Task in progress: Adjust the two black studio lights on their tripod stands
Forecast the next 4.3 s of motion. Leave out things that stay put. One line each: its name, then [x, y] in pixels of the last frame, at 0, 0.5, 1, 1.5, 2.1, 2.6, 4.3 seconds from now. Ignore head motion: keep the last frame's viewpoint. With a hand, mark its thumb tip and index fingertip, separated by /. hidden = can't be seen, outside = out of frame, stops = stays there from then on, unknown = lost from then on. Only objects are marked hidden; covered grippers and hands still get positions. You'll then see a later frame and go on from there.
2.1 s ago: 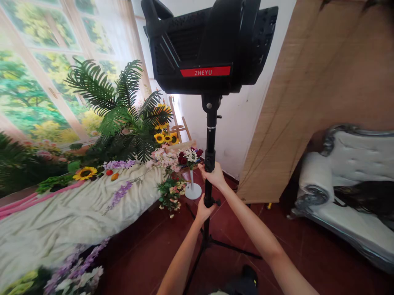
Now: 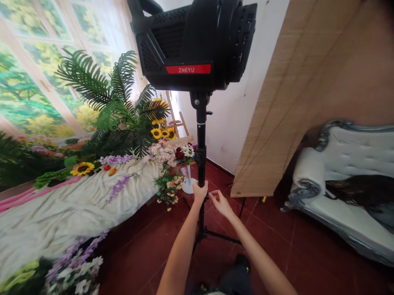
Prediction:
black ZHEYU studio light with red label on tripod stand: [194, 48] [195, 48] [195, 48] [194, 47] [195, 47] [192, 46] [197, 59]
right hand: [211, 194]/[210, 195] [211, 194]/[211, 198] [213, 191]/[215, 199] [211, 199]/[213, 194] [211, 195]/[215, 192] [210, 192]/[216, 190] outside

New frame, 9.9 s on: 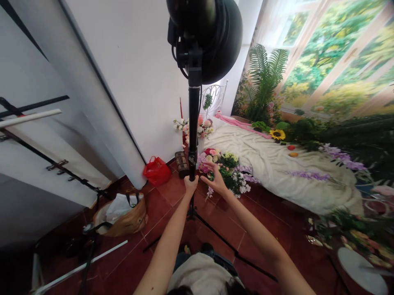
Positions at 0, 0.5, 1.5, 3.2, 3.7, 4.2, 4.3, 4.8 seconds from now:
black studio light with round reflector on tripod stand: [204, 34] [205, 31] [204, 102] [204, 104] stops
left hand: [197, 176]/[195, 181] [197, 176]/[196, 180] [195, 191]/[193, 186] [198, 183]/[195, 180] stops
right hand: [202, 177]/[206, 162] [183, 159]/[188, 149] [187, 176]/[189, 174] [195, 175]/[196, 175] [200, 179]/[201, 176] [197, 179]/[198, 178] [198, 179]/[198, 179] [201, 175]/[198, 179]

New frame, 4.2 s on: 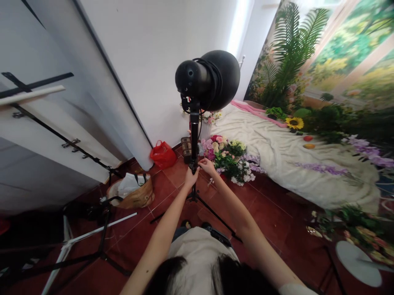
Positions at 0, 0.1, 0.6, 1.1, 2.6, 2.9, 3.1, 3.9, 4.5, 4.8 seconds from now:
left hand: [199, 168]/[197, 164] [199, 168]/[197, 165] [199, 168]/[197, 164] [198, 168]/[198, 165] [199, 168]/[197, 165] [198, 168]/[196, 165] [198, 168]/[196, 166] [203, 175]/[197, 171] outside outside

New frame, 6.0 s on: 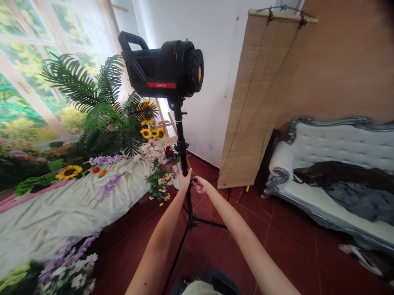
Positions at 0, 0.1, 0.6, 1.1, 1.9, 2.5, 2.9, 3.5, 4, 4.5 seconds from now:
black ZHEYU studio light with red label on tripod stand: [165, 70] [162, 70] [162, 68] [163, 70] [170, 69] [179, 102] [178, 119] [176, 122] [173, 122] [169, 123]
left hand: [190, 169]/[189, 171] [191, 169]/[190, 173] [188, 170]/[189, 173] [189, 170]/[189, 173] [190, 169]/[189, 174] [192, 179]/[189, 177] [190, 182]/[189, 177] [191, 179]/[189, 178] stops

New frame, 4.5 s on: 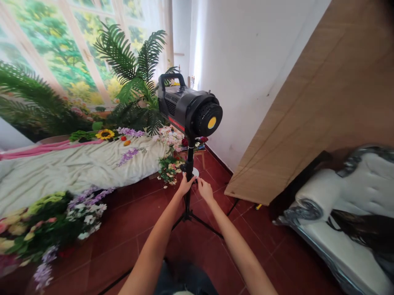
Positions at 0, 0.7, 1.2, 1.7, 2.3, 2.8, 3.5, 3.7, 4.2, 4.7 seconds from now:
black ZHEYU studio light with red label on tripod stand: [190, 111] [202, 108] [202, 108] hidden hidden hidden hidden hidden hidden hidden
left hand: [195, 177]/[192, 174] outside unknown
right hand: [198, 179]/[196, 183] [194, 212]/[195, 211] outside outside outside unknown

